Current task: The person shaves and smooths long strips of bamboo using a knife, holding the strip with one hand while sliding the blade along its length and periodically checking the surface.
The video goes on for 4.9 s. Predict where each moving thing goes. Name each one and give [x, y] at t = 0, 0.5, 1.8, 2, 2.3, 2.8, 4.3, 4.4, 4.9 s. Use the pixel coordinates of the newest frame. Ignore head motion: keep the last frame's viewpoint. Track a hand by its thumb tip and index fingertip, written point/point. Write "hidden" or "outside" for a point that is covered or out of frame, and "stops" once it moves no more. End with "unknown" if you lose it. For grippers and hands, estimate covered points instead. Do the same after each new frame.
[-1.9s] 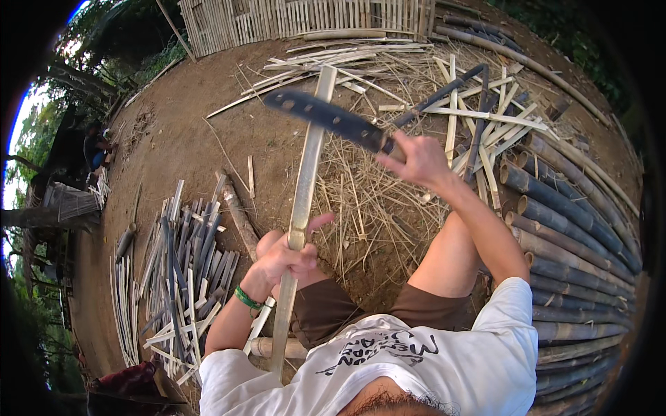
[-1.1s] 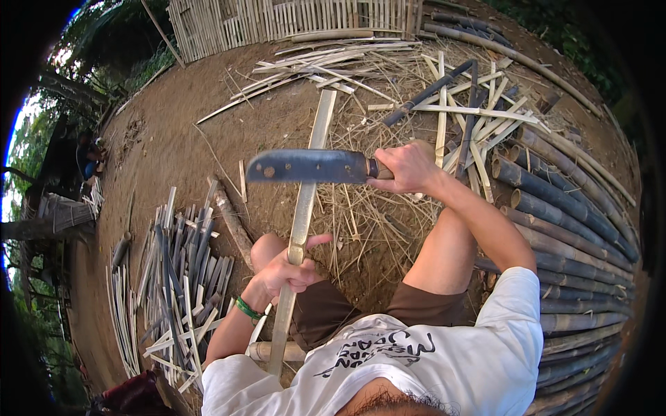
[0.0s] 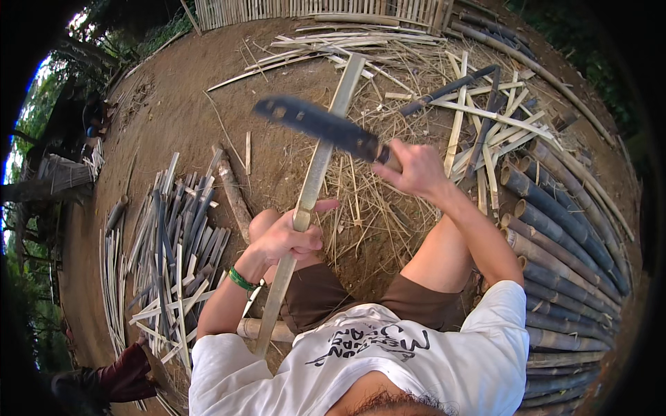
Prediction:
large knife with wooden handle: [335, 131] [442, 72] [489, 183] [499, 223] [489, 253] [475, 251] [481, 229] stops
pale shaved bamboo strip: [307, 203] [282, 175] hidden hidden hidden hidden hidden hidden hidden
dark-skinned bamboo strip: [486, 123] [486, 123] [486, 123] [486, 123] [486, 123] [486, 123] [486, 123] [486, 123] [508, 129]
left hand: [318, 244]/[331, 203] [292, 233]/[294, 212] [251, 176]/[241, 159] [325, 169]/[319, 149] [382, 247]/[379, 232] [367, 268]/[364, 262] [349, 224]/[329, 207] [353, 233]/[332, 213] [366, 264]/[362, 259]
right hand: [376, 166]/[400, 158] [444, 101]/[455, 115] [483, 216]/[491, 211] [477, 256]/[488, 249] [445, 279]/[458, 274] [426, 284]/[443, 277] [436, 251]/[448, 246] [448, 222]/[459, 218] [465, 161]/[492, 173]

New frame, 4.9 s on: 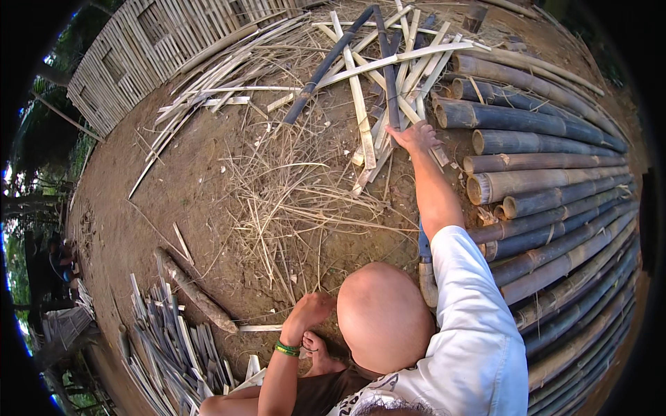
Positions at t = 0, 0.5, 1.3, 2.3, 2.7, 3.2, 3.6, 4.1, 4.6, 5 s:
dark-skinned bamboo strip: [389, 73] [388, 73] [513, 100] [404, 130] [372, 165] [355, 181] [378, 181] [410, 167] [385, 142] [339, 153]
bamboo strip with pale inner face: hidden hidden [497, 23] [395, 112] [371, 121] [352, 152] [349, 139] [355, 95] [364, 94] [364, 94]
left hand: [332, 307]/[329, 301] [316, 273]/[312, 261] [349, 240]/[345, 227] [360, 233]/[364, 229] [349, 228]/[359, 228] [345, 221]/[354, 229] [333, 212]/[348, 223] [340, 175]/[355, 185] [326, 203]/[309, 173] [286, 211]/[273, 197]
right hand: [388, 129]/[426, 122] [387, 141]/[400, 136] [492, 161]/[499, 157] [381, 193]/[393, 180] [367, 214]/[380, 201] [370, 231]/[381, 212] [392, 242]/[397, 233] [416, 261]/[424, 250] [379, 164]/[381, 157] [328, 153]/[328, 155]

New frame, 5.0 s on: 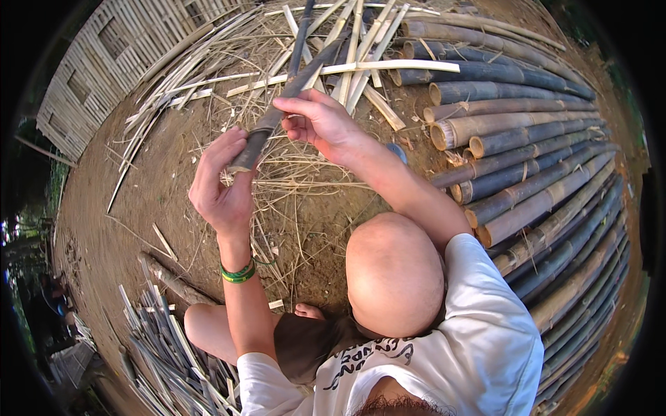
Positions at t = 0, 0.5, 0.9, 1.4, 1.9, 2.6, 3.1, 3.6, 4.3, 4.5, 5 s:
large knife with wooden handle: [398, 155] [399, 184] [403, 176] [362, 92] hidden hidden hidden hidden [63, 191] [59, 200] [160, 146]
dark-skinned bamboo strip: [291, 92] [195, 86] [128, 113] [53, 205] [41, 179] [43, 171] hidden hidden [95, 180] [57, 204] [46, 184]
left hand: [249, 150]/[235, 133] [101, 148]/[105, 151] unknown
right hand: [283, 98]/[284, 104] [388, 219]/[401, 208] [401, 209]/[411, 204] [371, 144]/[375, 143] [62, 263]/[59, 160] [71, 257]/[70, 147] [61, 237]/[68, 126] [66, 220]/[67, 117] [166, 192]/[186, 162] [158, 195]/[179, 170] [204, 155]/[213, 156]

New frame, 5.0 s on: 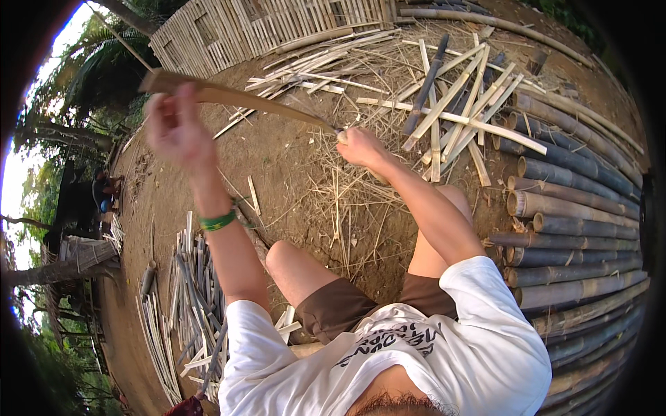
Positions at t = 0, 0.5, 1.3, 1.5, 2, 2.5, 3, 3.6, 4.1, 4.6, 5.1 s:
large knife with wooden handle: [331, 127] [294, 171] [328, 208] [316, 206] [270, 210] [298, 209] [297, 232] [303, 228] [287, 239] [330, 221] [308, 216]
dark-skinned bamboo strip: [250, 101] [205, 141] [206, 158] [197, 164] [192, 205] [194, 225] [217, 249] [220, 255] [205, 252] [202, 247] [207, 255]
left hand: [185, 87]/[179, 88] [96, 108]/[94, 107] [83, 131]/[80, 128] [76, 153]/[76, 147] [65, 243]/[66, 224] [74, 277]/[77, 257] [100, 328]/[100, 318] [108, 320]/[109, 328] [107, 308]/[106, 314] [107, 301]/[108, 308] [125, 317]/[127, 327]
right hand: [345, 146]/[350, 150] [308, 199]/[320, 199] [333, 221]/[340, 221] [315, 222]/[320, 217] [285, 243]/[294, 236] [315, 235]/[320, 236] [322, 251]/[329, 248] [334, 248]/[341, 245] [325, 248]/[328, 242] [337, 239]/[341, 237] [338, 232]/[340, 227]

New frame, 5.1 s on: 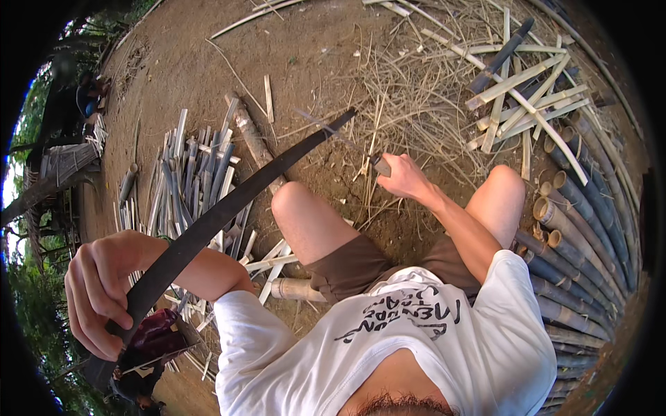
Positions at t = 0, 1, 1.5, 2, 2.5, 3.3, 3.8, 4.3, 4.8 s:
large knife with wooden handle: [352, 144] [286, 221] [310, 199] [298, 220] [303, 175] [371, 138] [369, 126] [390, 131] [374, 123]
dark-skinned bamboo strip: [229, 205] [255, 247] [289, 239] [279, 241] [279, 223] [278, 168] [276, 155] [260, 158] [195, 109]
left hand: [110, 342]/[116, 352] [182, 414]/[183, 403] outside outside/[196, 413] [191, 400]/[178, 409] [110, 340]/[110, 361] [94, 320]/[91, 339] [80, 314]/[81, 332] [22, 195]/[26, 194]
right hand: [384, 174]/[388, 169] [364, 263]/[356, 240] [369, 252]/[369, 233] [364, 250]/[369, 232] [363, 206]/[366, 198] [382, 161]/[383, 158] [385, 158]/[388, 155] [397, 147]/[400, 146] [383, 150]/[386, 148]

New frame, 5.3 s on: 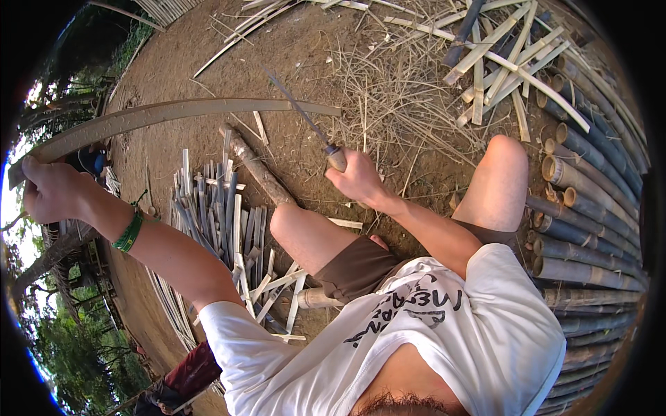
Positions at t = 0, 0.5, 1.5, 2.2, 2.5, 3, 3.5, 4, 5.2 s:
large knife with wooden handle: [315, 127] [323, 134] [334, 133] [313, 138] [307, 143] [318, 138] [362, 134] [351, 143] [358, 140]
dark-skinned bamboo strip: [172, 110] [179, 107] [182, 127] [193, 149] [193, 154] [195, 158] [193, 154] [192, 164] [190, 140]
left hand: [34, 162]/[38, 160] [24, 158]/[37, 143] [29, 218]/[38, 189] [40, 256]/[45, 234] [44, 256]/[48, 245] [50, 291]/[60, 243] [50, 291]/[58, 237] [54, 296]/[62, 246] [31, 238]/[42, 205]
right hand: [332, 170]/[342, 170] [337, 166]/[342, 170] [343, 168]/[346, 170] [343, 166]/[347, 167] [344, 167]/[347, 166] [347, 164]/[355, 162] [366, 155]/[369, 156] [359, 156]/[364, 157] [364, 156]/[369, 153]

